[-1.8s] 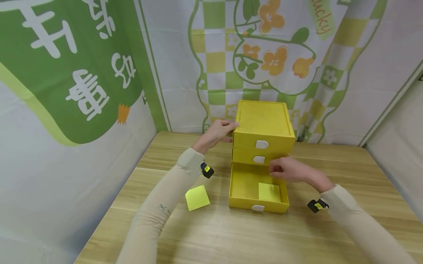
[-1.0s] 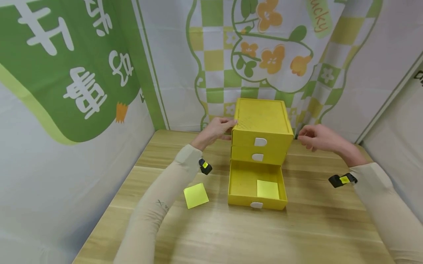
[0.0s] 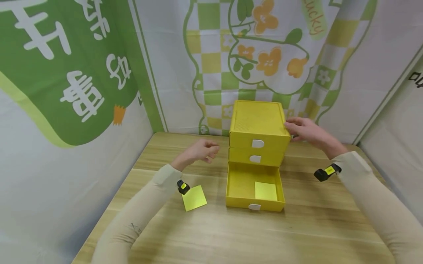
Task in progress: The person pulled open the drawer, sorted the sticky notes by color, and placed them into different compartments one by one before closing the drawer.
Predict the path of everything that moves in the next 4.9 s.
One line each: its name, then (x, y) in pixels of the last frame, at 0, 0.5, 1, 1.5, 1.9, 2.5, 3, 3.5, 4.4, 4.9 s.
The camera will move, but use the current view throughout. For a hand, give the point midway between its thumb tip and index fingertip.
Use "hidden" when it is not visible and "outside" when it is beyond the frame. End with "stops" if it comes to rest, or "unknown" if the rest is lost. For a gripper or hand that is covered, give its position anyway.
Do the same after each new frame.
yellow sticky note: (194, 198) (194, 198) (194, 198) (194, 198) (195, 199) (197, 197) (199, 199) (201, 194) (233, 173) (240, 184)
left hand: (214, 146) (207, 164) (201, 179) (200, 186) (195, 188) (197, 189) (198, 185) (200, 180) (230, 161) (239, 172)

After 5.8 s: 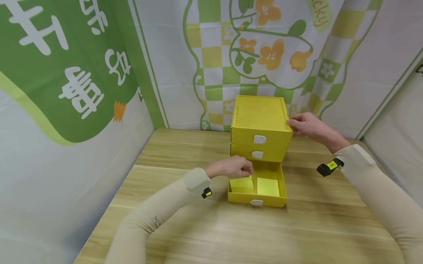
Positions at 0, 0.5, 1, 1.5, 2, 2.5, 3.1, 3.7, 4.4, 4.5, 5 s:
yellow drawer with white handle: (257, 186) (257, 186) (257, 186) (257, 186) (257, 186) (257, 186) (256, 182) (254, 176) (255, 169) (255, 168) hidden
left hand: (244, 174) (245, 177) (248, 181) (257, 197) (256, 204) (253, 210) (251, 200) (249, 189) (253, 178) (252, 176) unknown

